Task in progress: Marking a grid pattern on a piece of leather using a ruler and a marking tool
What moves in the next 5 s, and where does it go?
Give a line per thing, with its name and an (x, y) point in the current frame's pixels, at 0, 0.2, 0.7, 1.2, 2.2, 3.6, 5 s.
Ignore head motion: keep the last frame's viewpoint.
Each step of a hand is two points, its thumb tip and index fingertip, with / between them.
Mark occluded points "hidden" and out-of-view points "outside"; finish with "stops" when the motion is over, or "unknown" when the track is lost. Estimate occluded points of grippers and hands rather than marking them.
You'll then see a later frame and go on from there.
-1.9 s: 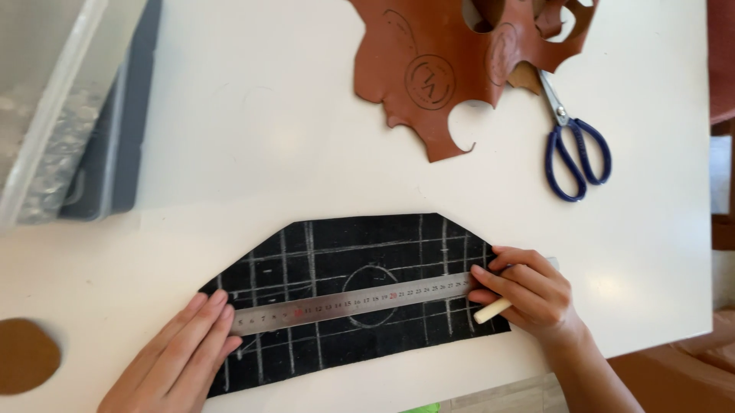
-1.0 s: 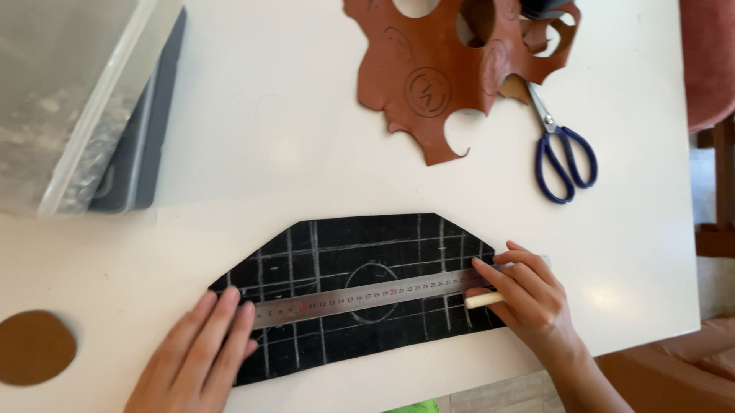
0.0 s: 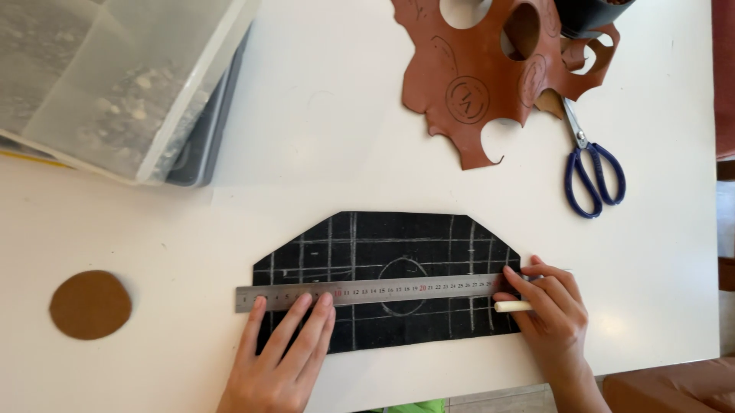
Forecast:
steel ruler: (393, 289) (392, 290) (388, 290) (389, 292) (394, 290) (374, 293) (372, 294)
white chalk marking stick: (514, 306) (515, 306) (514, 308) (516, 308) (514, 307) (320, 261) (233, 241)
left hand: (322, 343)/(334, 310) (319, 338)/(333, 312) (308, 350)/(327, 316) (299, 333)/(318, 301) (306, 334)/(321, 299) (361, 359)/(334, 305) (360, 358)/(329, 306)
right hand: (498, 289)/(508, 272) (499, 289)/(508, 272) (498, 290)/(505, 277) (498, 289)/(505, 277) (499, 289)/(507, 272) (328, 247)/(310, 266) (218, 286)/(228, 284)

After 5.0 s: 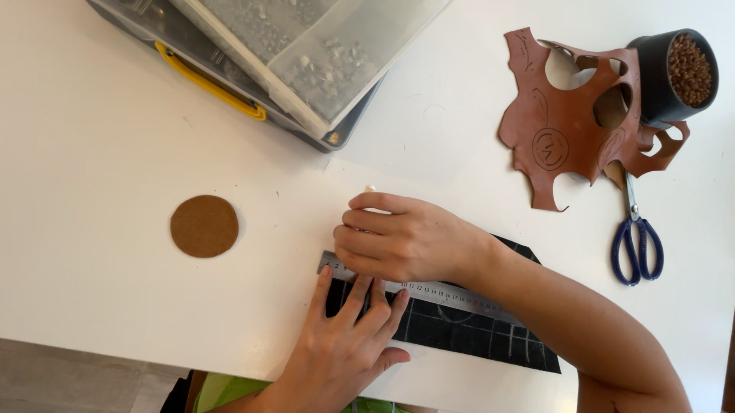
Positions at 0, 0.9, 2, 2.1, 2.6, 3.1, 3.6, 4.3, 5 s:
steel ruler: (441, 294) (445, 295) (442, 295) (443, 295) (445, 296) (446, 297) (465, 298) (464, 275) (458, 285)
white chalk marking stick: (365, 206) (456, 234) (532, 252) (528, 250) (541, 263) (596, 287) (587, 331) (572, 330) (574, 341)
left hand: (412, 350)/(402, 292) (420, 358)/(406, 290) (516, 400)/(509, 337) (518, 400)/(509, 337) (523, 398)/(507, 337) (528, 398)/(507, 337) (393, 300)/(405, 250) (354, 246)/(386, 242) (371, 311)/(395, 271)
right hand: (343, 240)/(346, 242) (434, 268)/(436, 269) (518, 287)/(511, 285) (516, 285)/(510, 285) (538, 300)/(521, 292) (597, 326)/(574, 310) (554, 343)/(569, 315) (548, 305)/(551, 297) (545, 315)/(553, 308)

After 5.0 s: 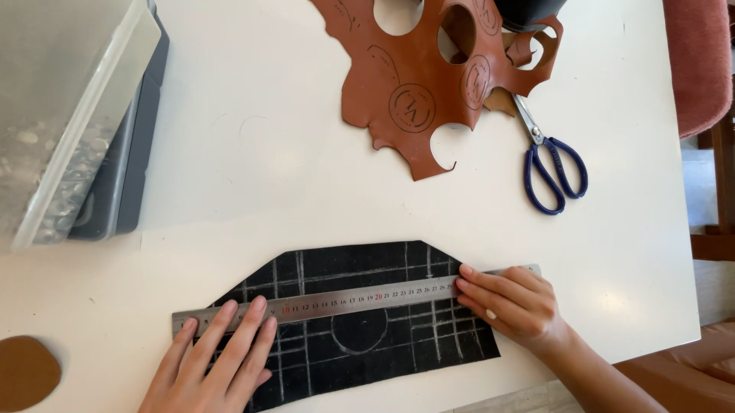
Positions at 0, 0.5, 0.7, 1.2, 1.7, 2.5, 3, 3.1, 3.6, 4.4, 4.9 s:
left hand: (267, 365)/(272, 318) (267, 364)/(270, 322) (267, 365)/(269, 320) (269, 374)/(250, 316) (269, 371)/(246, 316) (269, 369)/(247, 316) (264, 361)/(269, 321) (264, 360)/(271, 321) (265, 361)/(270, 322) (266, 365)/(258, 320) (262, 357)/(268, 319)

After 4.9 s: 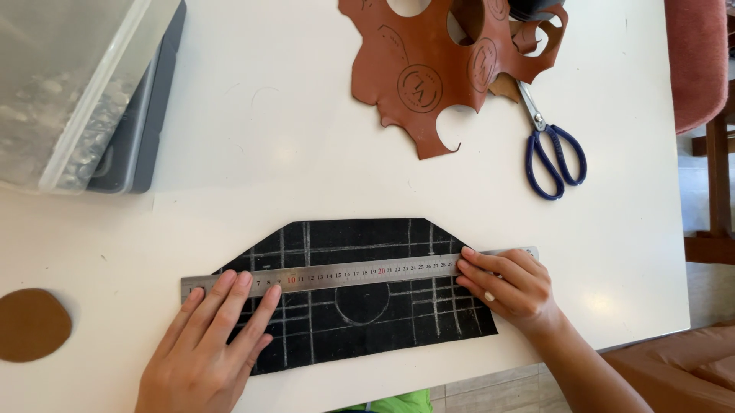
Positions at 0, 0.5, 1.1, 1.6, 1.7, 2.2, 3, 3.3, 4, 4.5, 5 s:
steel ruler: (362, 273) (341, 278) (326, 280) (326, 278) (328, 278) (328, 278) (352, 276) (358, 274) stops
white chalk marking stick: (489, 296) (459, 246) (225, 269) (214, 270) (202, 272) (187, 275) (364, 261) (412, 240) (363, 264) (429, 257) (468, 251)
left hand: (266, 324)/(273, 287) (259, 335)/(282, 296) (290, 326)/(279, 291) (289, 325)/(281, 291) (289, 324)/(281, 292) (290, 323)/(282, 291) (345, 360)/(312, 288) (373, 346)/(324, 293) (437, 344)/(411, 283) (444, 349)/(413, 282) (445, 350)/(413, 284)
right hand: (457, 273)/(461, 265) (455, 248)/(447, 246) (222, 256)/(226, 253) (205, 261)/(218, 255) (194, 259)/(207, 257) (176, 260)/(197, 260) (361, 252)/(364, 249) (427, 226)/(409, 225) (363, 245)/(370, 251) (430, 253)/(431, 248) (494, 239)/(489, 244)

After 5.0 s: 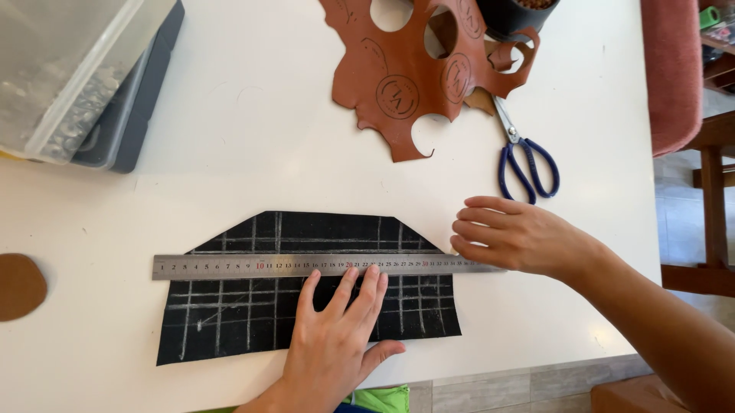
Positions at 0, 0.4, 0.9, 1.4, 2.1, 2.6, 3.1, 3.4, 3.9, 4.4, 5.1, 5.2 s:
steel ruler: (331, 265) (335, 265) (321, 269) (320, 306) (323, 318) (322, 300) (318, 291) (325, 291) stops
white chalk marking stick: (437, 248) (464, 248) (469, 255) (468, 290) (472, 291) (489, 289) (469, 290) (466, 302) stops
left hand: (409, 343)/(383, 277) (241, 307)/(238, 243) (190, 279)/(180, 274) (192, 330)/(181, 298) (194, 348)/(174, 332) (173, 311)/(177, 300) (198, 303)/(182, 285) (228, 328)/(221, 293) (226, 333)/(210, 286) (227, 326)/(202, 287) (226, 333)/(203, 290) (225, 334)/(203, 289)
right hand: (462, 239)/(456, 242) (445, 279)/(457, 249) (449, 273)/(463, 270) (445, 312)/(456, 291) (449, 312)/(459, 295) (464, 292)/(466, 288) (441, 300)/(449, 275) (443, 292)/(447, 275) (442, 287)/(448, 272) (441, 290)/(447, 277) stops

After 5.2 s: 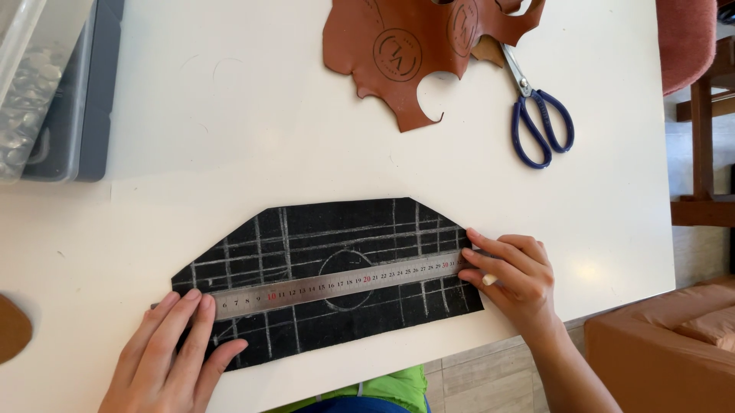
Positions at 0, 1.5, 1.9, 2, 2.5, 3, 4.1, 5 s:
steel ruler: (342, 282) (288, 298) (284, 301) (286, 301) (287, 300) (294, 301) (348, 281) (346, 281)
white chalk marking stick: (490, 279) (269, 284) (266, 281) (265, 282) (247, 283) (138, 233) (504, 270) (470, 251)
left hand: (242, 341)/(210, 299) (218, 354)/(226, 316) (205, 349)/(225, 310) (205, 349)/(225, 310) (204, 350)/(225, 309) (202, 350)/(223, 309) (391, 313)/(393, 281) (398, 313)/(397, 281)
right hand: (461, 268)/(468, 255) (274, 272)/(264, 274) (263, 272)/(265, 275) (261, 270)/(265, 276) (246, 272)/(251, 281) (130, 299)/(146, 298) (473, 267)/(479, 246) (485, 253)/(469, 245)

